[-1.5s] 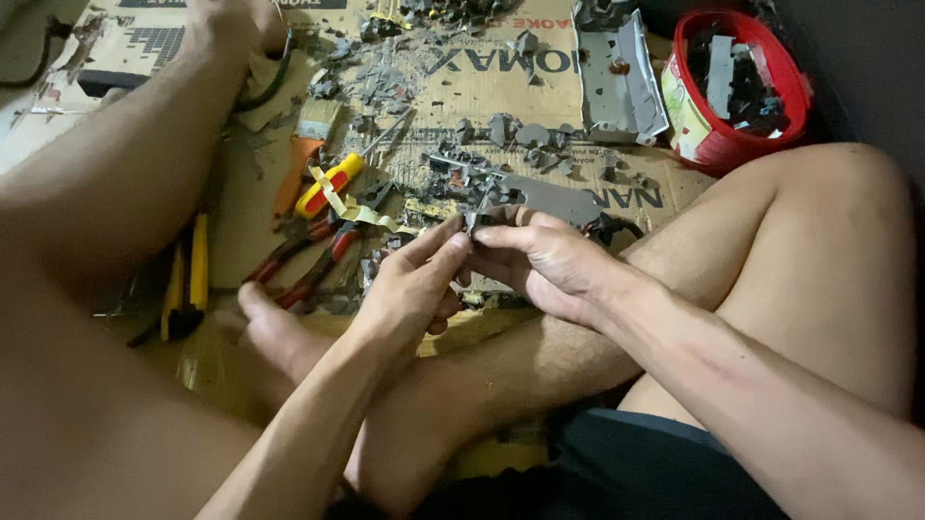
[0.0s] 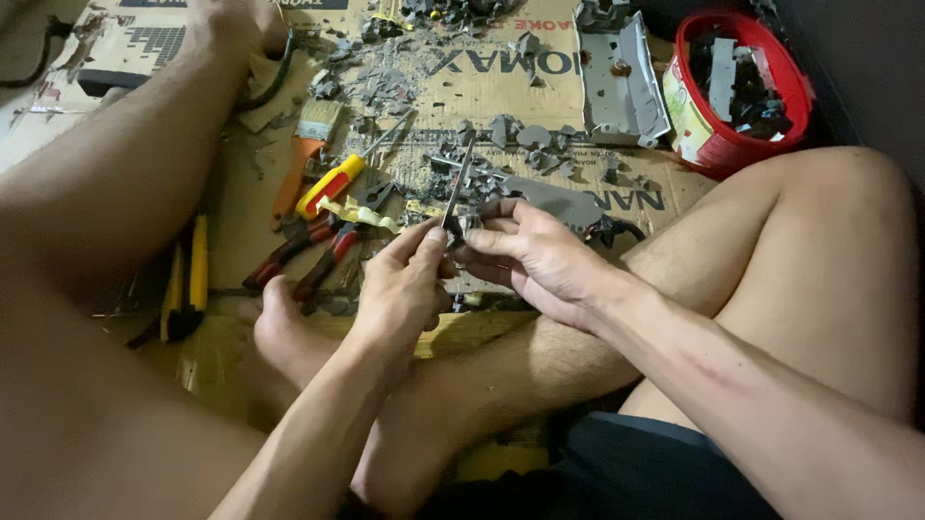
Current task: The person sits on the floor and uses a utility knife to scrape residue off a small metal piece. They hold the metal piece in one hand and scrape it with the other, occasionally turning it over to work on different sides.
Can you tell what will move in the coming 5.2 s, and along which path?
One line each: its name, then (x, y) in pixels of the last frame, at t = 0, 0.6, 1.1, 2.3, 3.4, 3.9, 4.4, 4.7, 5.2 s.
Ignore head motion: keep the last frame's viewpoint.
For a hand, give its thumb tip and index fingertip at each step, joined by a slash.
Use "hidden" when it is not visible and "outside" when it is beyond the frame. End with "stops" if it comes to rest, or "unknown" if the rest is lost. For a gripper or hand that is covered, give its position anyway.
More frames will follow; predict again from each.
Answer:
small metal piece: (462, 224) (470, 232) (464, 227) (554, 186) (758, 54) stops
yellow-handled knife: (438, 241) (454, 253) (439, 249) (406, 263) (245, 203) stops
broken gray device housing: (535, 202) (535, 202) (535, 202) (535, 202) (528, 216) stops
thin metal prying tool: hidden hidden hidden (451, 244) (418, 266) (427, 240) (438, 210) (446, 218) (442, 217)
pale yellow tape strip: (358, 214) (358, 214) (358, 214) (358, 214) (378, 225) (403, 283) stops
left hand: (434, 232)/(444, 221) (452, 241)/(458, 216) (442, 237)/(446, 221) (409, 227)/(418, 227) (401, 298)/(400, 263) (417, 233)/(417, 234) (416, 217)/(410, 221) (419, 214)/(423, 223) (420, 222)/(427, 233)
right hand: (464, 234)/(476, 212) (475, 228)/(467, 207) (458, 224)/(461, 212) (560, 159)/(551, 173) (503, 269)/(512, 183) (490, 265)/(497, 191) (485, 265)/(506, 202) (486, 262)/(507, 201) (477, 261)/(506, 200)

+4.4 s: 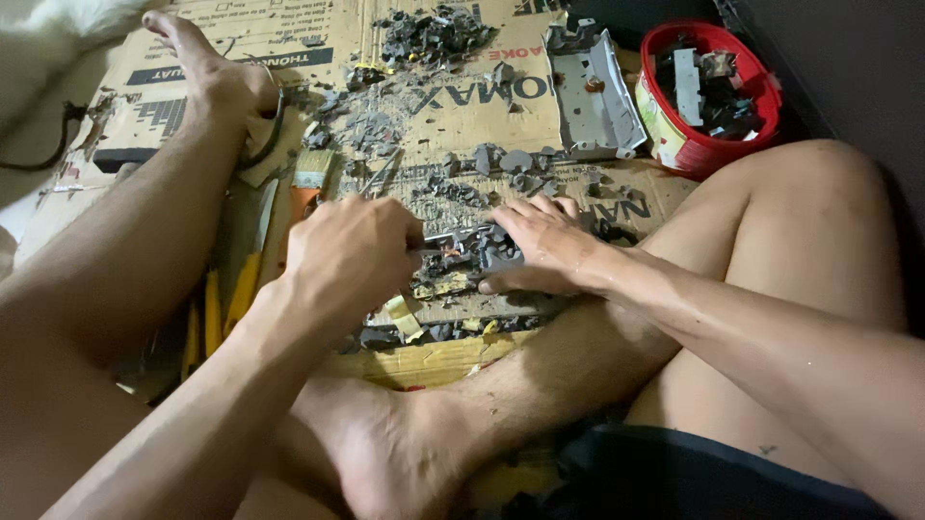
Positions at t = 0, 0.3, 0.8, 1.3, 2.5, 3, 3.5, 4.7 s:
thin metal prying tool: (428, 244) (436, 251) (433, 250) hidden hidden hidden (429, 288) hidden
left hand: (407, 253)/(403, 257) (409, 251)/(414, 258) (412, 257)/(420, 266) (427, 232)/(419, 235) (426, 295)/(439, 300) (446, 322)/(435, 313) (425, 307)/(431, 320) (426, 240)/(425, 248)
right hand: (481, 289)/(497, 225) (482, 287)/(498, 225) (471, 287)/(496, 225) (479, 291)/(486, 222) (481, 285)/(487, 217) (475, 286)/(483, 209) (469, 292)/(458, 235) (496, 283)/(502, 227)

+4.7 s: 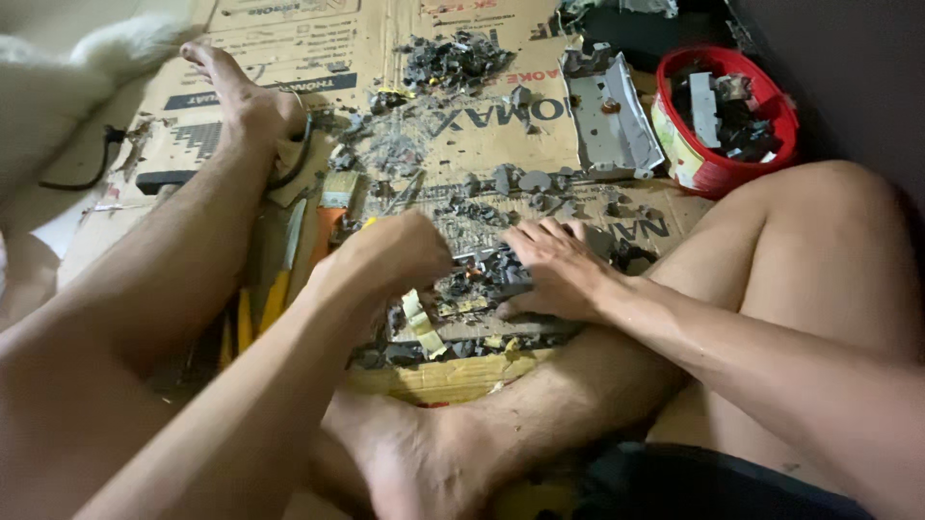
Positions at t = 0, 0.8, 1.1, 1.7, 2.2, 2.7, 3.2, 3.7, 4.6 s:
thin metal prying tool: hidden hidden hidden (468, 275) (470, 287) (472, 300) (456, 292) (445, 288) (453, 285)
left hand: (450, 261)/(448, 268) (445, 328)/(457, 318) (459, 264)/(455, 265) (457, 323)/(464, 285) (467, 301)/(456, 289) (463, 318)/(464, 341) (449, 302)/(463, 302) (433, 294)/(449, 289) (447, 292)/(456, 287)
right hand: (515, 301)/(521, 246) (505, 306)/(501, 235) (503, 306)/(508, 251) (512, 306)/(509, 233) (522, 268)/(512, 243) (483, 312)/(498, 232) (474, 284)/(493, 248) stops

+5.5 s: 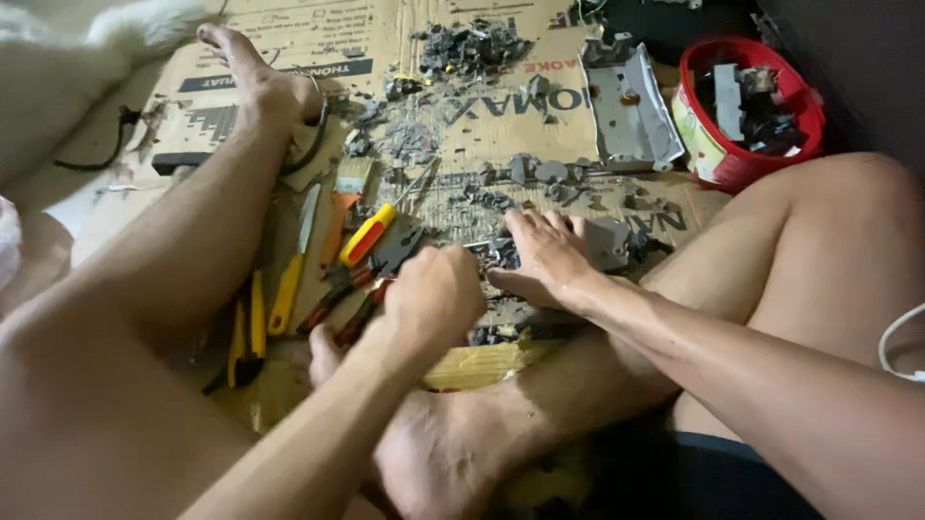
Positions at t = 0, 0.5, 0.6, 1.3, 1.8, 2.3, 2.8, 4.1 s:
left hand: (468, 290)/(471, 299) (470, 278)/(471, 288) (466, 275)/(469, 284) (475, 277)/(480, 275) (474, 271)/(482, 273) (465, 281)/(475, 284) (468, 271)/(475, 279) (461, 275)/(470, 292)
right hand: (478, 270)/(510, 239) (487, 275)/(512, 239) (483, 273)/(510, 241) (478, 268)/(512, 238) (495, 257)/(511, 237) (478, 269)/(512, 239) (480, 266)/(517, 238) (480, 260)/(511, 240)

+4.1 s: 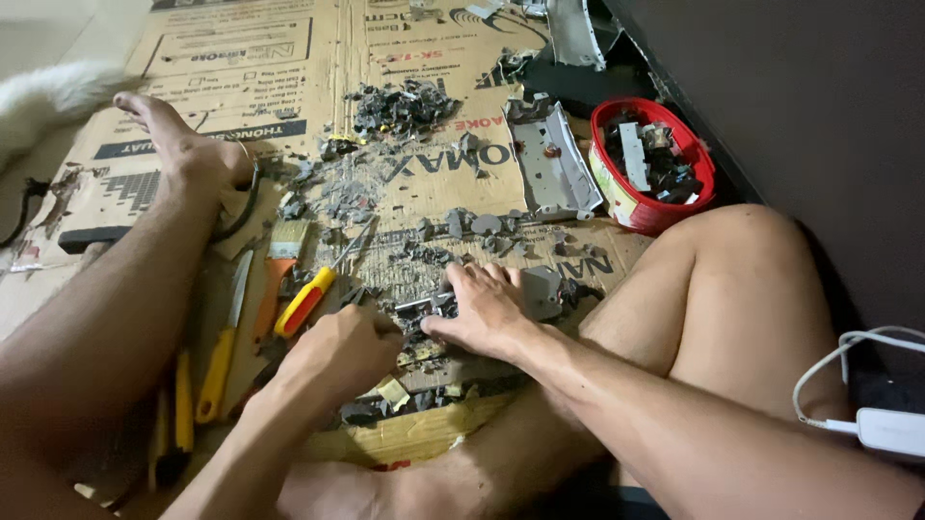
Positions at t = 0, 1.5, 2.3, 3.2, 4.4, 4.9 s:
left hand: (397, 345)/(409, 359) (406, 361)/(419, 348) (388, 365)/(408, 356) (400, 349)/(412, 342) (400, 362)/(409, 352) (400, 362)/(406, 361)
right hand: (419, 323)/(451, 297) (427, 297)/(450, 300) (427, 317)/(442, 295) stops

